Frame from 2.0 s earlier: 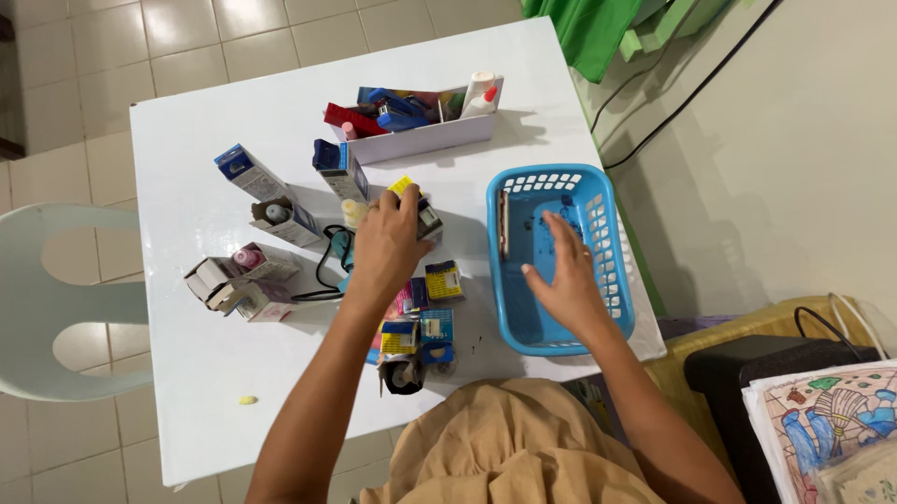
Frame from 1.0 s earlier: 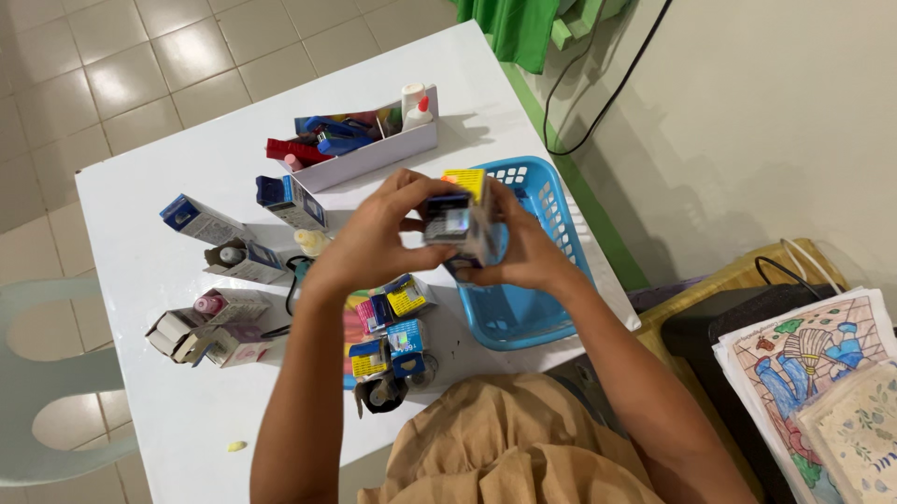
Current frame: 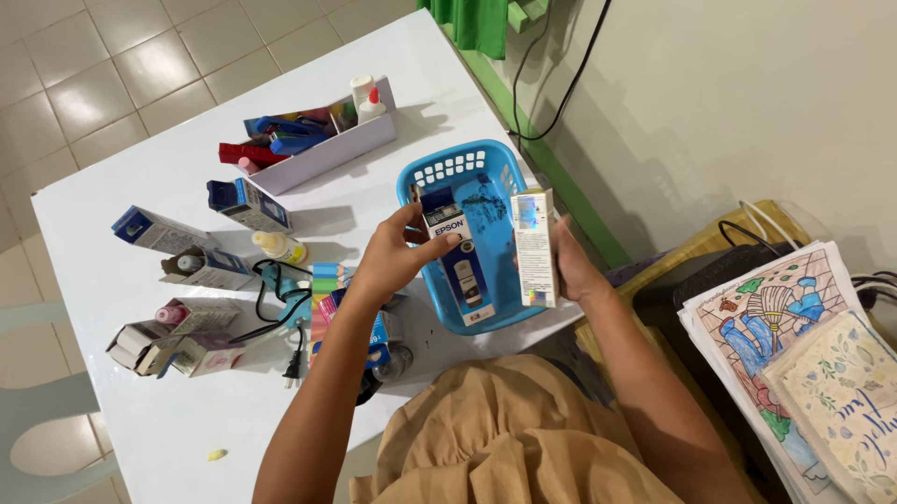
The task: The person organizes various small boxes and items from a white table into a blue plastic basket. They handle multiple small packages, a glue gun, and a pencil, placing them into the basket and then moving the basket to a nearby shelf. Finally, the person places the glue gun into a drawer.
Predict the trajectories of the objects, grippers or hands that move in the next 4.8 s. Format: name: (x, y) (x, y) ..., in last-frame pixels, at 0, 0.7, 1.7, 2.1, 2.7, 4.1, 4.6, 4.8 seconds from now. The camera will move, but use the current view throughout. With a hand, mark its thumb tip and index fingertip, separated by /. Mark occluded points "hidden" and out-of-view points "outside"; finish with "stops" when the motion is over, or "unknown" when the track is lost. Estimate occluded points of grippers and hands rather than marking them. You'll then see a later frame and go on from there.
Epson ink box with black top: (457, 262) (459, 262) (476, 289) (478, 291) (477, 290) (349, 205) (353, 220) (346, 235)
Epson ink box with yellow top: (534, 249) (527, 253) (510, 280) (512, 285) stops
left hand: (456, 240)/(431, 209) (456, 245)/(437, 218) (473, 313)/(463, 273) (477, 316)/(471, 271) (427, 289)/(403, 227) (356, 239)/(330, 190) (363, 242)/(340, 192) (347, 257)/(331, 207)
right hand: (559, 219)/(514, 234) (535, 233)/(504, 232) (515, 306)/(499, 263) (508, 318)/(492, 253) (521, 324)/(508, 235) (501, 318)/(492, 237) (408, 296)/(378, 246) (396, 286)/(374, 245)

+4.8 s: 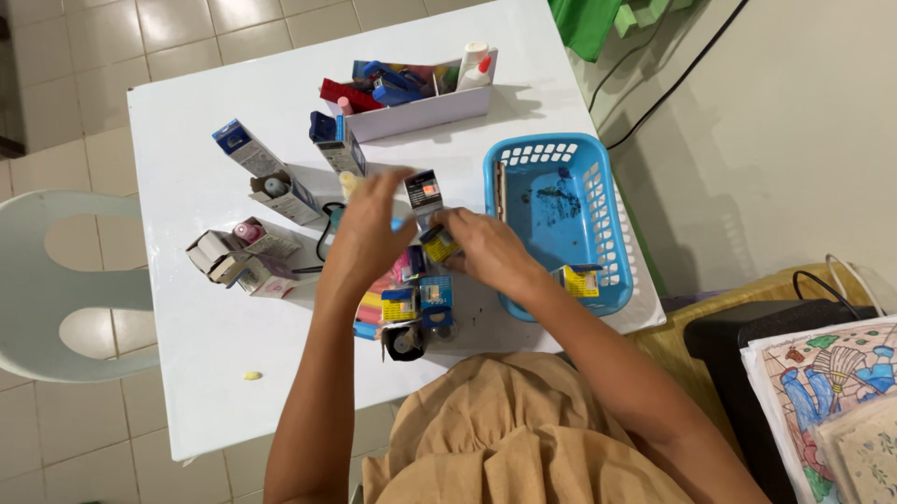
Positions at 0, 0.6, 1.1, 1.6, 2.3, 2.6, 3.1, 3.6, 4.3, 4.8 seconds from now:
Epson ink box with yellow top: (440, 245) (525, 245) (541, 283) (529, 283) stops
Epson ink box with yellow top: (399, 304) (399, 304) (399, 304) (399, 304) (387, 305) (368, 293) (387, 276) (523, 285) (520, 251) (523, 256)
cyan ink bottle: hidden hidden hidden hidden hidden hidden hidden hidden (522, 264) (362, 214)
left hand: (413, 224)/(409, 173) (518, 273)/(511, 216) (535, 307)/(526, 266) (517, 290)/(514, 237) (398, 322)/(387, 284) (381, 309)/(366, 271) (385, 264)/(372, 230) (512, 270)/(496, 246) (524, 299)/(505, 266) (322, 228)/(316, 218)
right hand: (449, 263)/(437, 219) (587, 317)/(593, 233) (567, 310)/(566, 265) (556, 319)/(568, 233) (443, 322)/(428, 279) (439, 320)/(423, 271) (417, 337)/(411, 264) (522, 334)/(567, 240) (514, 316)/(538, 232) (505, 303)/(543, 207)

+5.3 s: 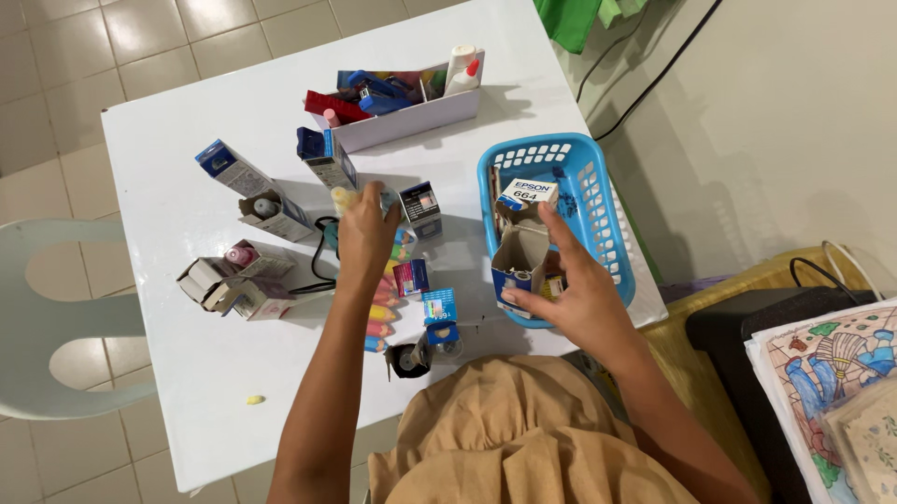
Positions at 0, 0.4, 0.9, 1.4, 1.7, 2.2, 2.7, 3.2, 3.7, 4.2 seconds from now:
Epson ink box with yellow top: (523, 252) (525, 254) (520, 245) (538, 231) (540, 278) (614, 261) (623, 267) (611, 266) (612, 276) (596, 266)
yellow ink bottle: (345, 200) (353, 211) (485, 247) (569, 256) hidden hidden hidden hidden hidden hidden
left hand: (395, 204)/(381, 188) (347, 204)/(340, 188) (428, 222)/(397, 193) (546, 280)/(559, 255) (522, 223)/(535, 200) (612, 295)/(613, 217) (617, 295)/(635, 243) (624, 282)/(601, 248) (606, 311)/(608, 248) (410, 217)/(394, 175)
right hand: (506, 298)/(544, 203) (511, 298)/(553, 199) (507, 306)/(542, 207) (524, 311)/(561, 214) (543, 328)/(596, 214) (609, 311)/(664, 203) (606, 292)/(613, 231) (609, 287)/(609, 243) (621, 305)/(607, 234) (497, 285)/(476, 242)

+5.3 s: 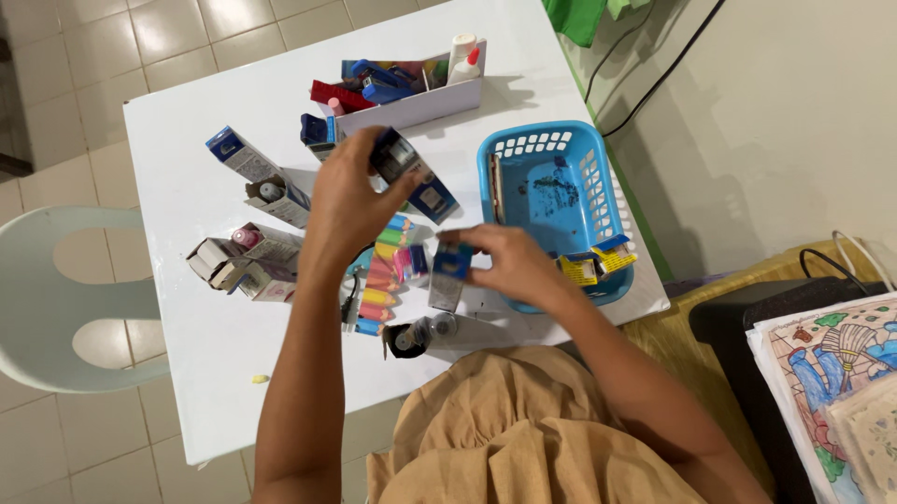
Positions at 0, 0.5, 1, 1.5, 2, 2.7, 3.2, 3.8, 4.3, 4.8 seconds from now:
Epson ink box with black top: (415, 175) (426, 160) (505, 212) (503, 216) (511, 214) (527, 239) stops
Epson ink box with cyan top: (450, 273) (559, 194) (575, 206) (559, 212) (547, 201) (562, 220) (573, 234) stops
Epson ink box with magenta top: (411, 263) (411, 263) (411, 263) (411, 263) (411, 263) (411, 263) (411, 263) (410, 249) (435, 247) (440, 245)
Epson ink box with open white flaps: (216, 263) (216, 263) (216, 263) (216, 263) (216, 263) (216, 263) (216, 263) (216, 263) (229, 266) (219, 242)
left hand: (419, 174)/(385, 136) (408, 150)/(369, 112) (515, 220)/(502, 179) (511, 228)/(502, 189) (513, 235)/(513, 194) (453, 242)/(439, 193) (362, 336)/(357, 295) (426, 269)/(396, 233) (300, 266)/(219, 277) (263, 253)/(217, 230)
right hand: (456, 276)/(440, 235) (567, 192)/(600, 150) (590, 166)/(606, 126) (564, 166)/(576, 163) (529, 207)/(542, 186) (535, 196)/(562, 141) (440, 340)/(424, 301) (422, 286)/(425, 224) (429, 273)/(451, 222) (433, 272)/(459, 216)

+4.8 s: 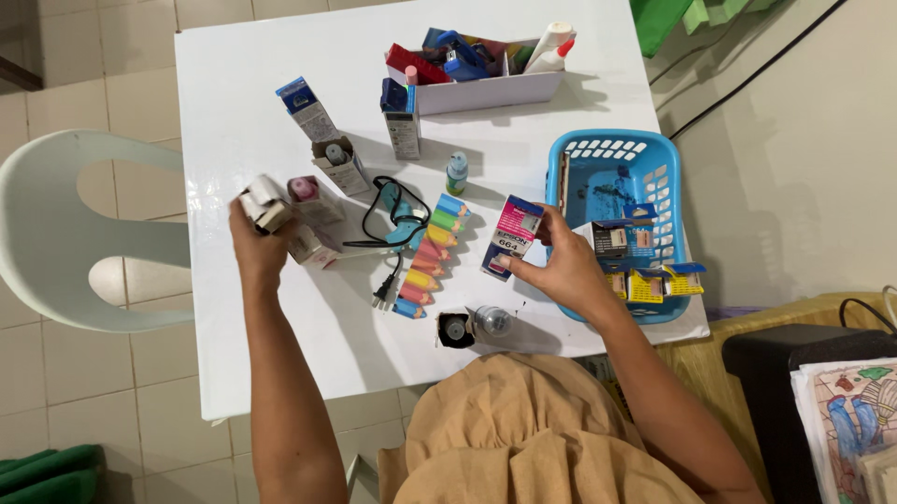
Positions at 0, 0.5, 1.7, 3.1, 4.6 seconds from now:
Epson ink box with magenta top: (512, 237) (554, 232) (738, 246) (664, 242) (669, 246)
Epson ink box with open white flaps: (265, 204) (326, 219) (715, 224) (669, 186) (661, 195)
left hand: (298, 220)/(250, 190) (289, 219)/(293, 191) (657, 225)/(639, 180) (643, 218)/(652, 143) (662, 202)/(630, 143)
right hand: (498, 264)/(528, 209) (554, 255)/(565, 206) (758, 249)/(741, 212) (674, 243)/(677, 218) (694, 241)/(709, 191)

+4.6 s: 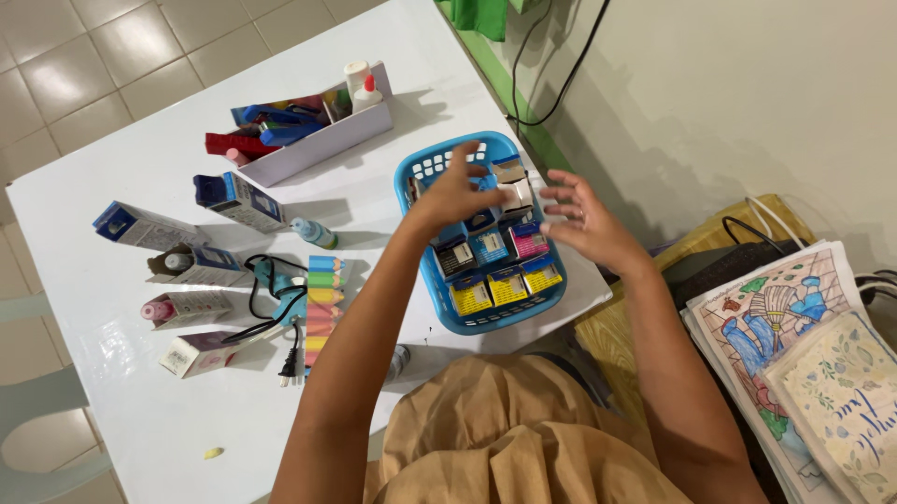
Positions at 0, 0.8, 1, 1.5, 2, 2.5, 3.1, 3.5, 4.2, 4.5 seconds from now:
Epson ink box with magenta top: (527, 239) (521, 220) (542, 191) (535, 155) (502, 185) (514, 208) stops
Epson ink box with open white flaps: (513, 189) (477, 162) (464, 153) (519, 231) (524, 233) (533, 247) stops
Epson ink box with dark blue flap: (238, 202) (238, 202) (238, 202) (238, 202) (238, 202) (238, 202) (248, 201) (217, 233) (279, 313) (305, 301)
left hand: (509, 199)/(475, 146) (482, 190)/(475, 167) (471, 190)/(462, 163) (518, 251)/(524, 218) (508, 247)/(510, 220) (319, 187)/(295, 153) (260, 220)/(224, 160) (271, 233)/(228, 207) (204, 224)/(146, 187) (187, 218)/(154, 194)
right hand: (543, 231)/(552, 175) (522, 222)/(528, 200) (567, 186)/(572, 162) (552, 144)/(559, 123) (496, 191)/(499, 171) (524, 180)/(531, 153) (553, 211)/(550, 178) (455, 247)/(447, 217) (331, 350)/(327, 270) (338, 340)/(344, 269)

